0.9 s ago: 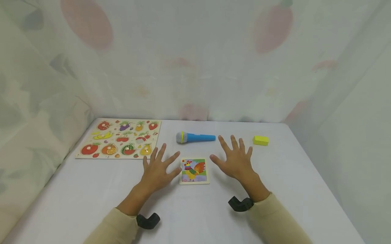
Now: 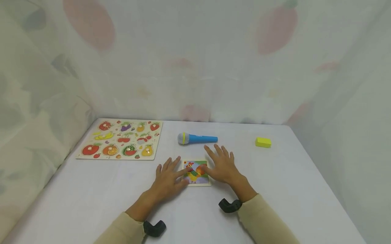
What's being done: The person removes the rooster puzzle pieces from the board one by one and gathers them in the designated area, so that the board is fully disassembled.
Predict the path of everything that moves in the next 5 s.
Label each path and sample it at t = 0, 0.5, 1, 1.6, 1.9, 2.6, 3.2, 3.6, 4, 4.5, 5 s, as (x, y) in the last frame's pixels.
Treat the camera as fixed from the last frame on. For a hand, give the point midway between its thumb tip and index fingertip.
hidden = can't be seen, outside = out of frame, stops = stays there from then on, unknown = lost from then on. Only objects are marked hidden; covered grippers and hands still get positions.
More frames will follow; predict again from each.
right hand: (198, 157) (191, 159) (187, 161) (183, 165) (183, 165) (183, 166) (186, 164) stops

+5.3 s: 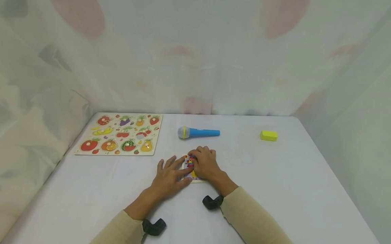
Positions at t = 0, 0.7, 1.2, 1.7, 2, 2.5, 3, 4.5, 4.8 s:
jigsaw piece with rooster head: (189, 159) (191, 159) (192, 158) (194, 157) (196, 154) (224, 146) (238, 143) (237, 148) (237, 148)
right hand: (186, 158) (182, 160) (183, 159) (185, 155) (189, 153) (216, 146) (233, 144) (206, 140) (194, 147)

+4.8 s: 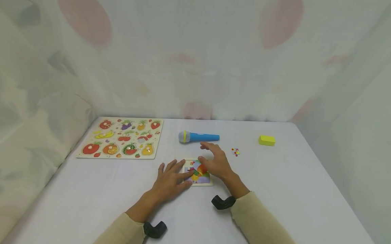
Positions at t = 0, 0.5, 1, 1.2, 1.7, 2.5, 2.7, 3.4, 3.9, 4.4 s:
right hand: (195, 150) (188, 163) (188, 166) (188, 166) (188, 166) (189, 162) (191, 162) (191, 164) (188, 167) (189, 167)

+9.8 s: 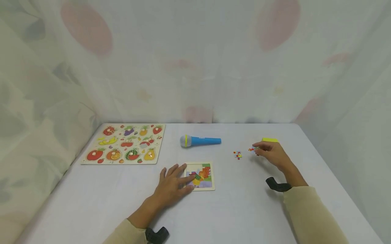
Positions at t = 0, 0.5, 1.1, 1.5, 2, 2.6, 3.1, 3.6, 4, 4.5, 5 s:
right hand: (251, 150) (249, 154) (241, 147) (225, 145) (203, 151) (198, 164) (198, 167) (196, 168) (196, 167) (199, 170) (197, 173)

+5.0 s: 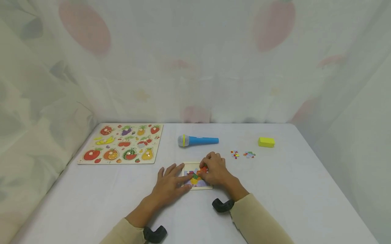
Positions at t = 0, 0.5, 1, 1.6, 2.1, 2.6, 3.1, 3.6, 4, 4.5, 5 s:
green and red jigsaw piece: (204, 167) (206, 167) (207, 159) (226, 149) (253, 146) (269, 149) (264, 153) stops
right hand: (195, 172) (196, 169) (200, 159) (218, 148) (246, 147) (263, 148) (260, 154) (262, 154) (266, 149) (251, 144) (233, 146)

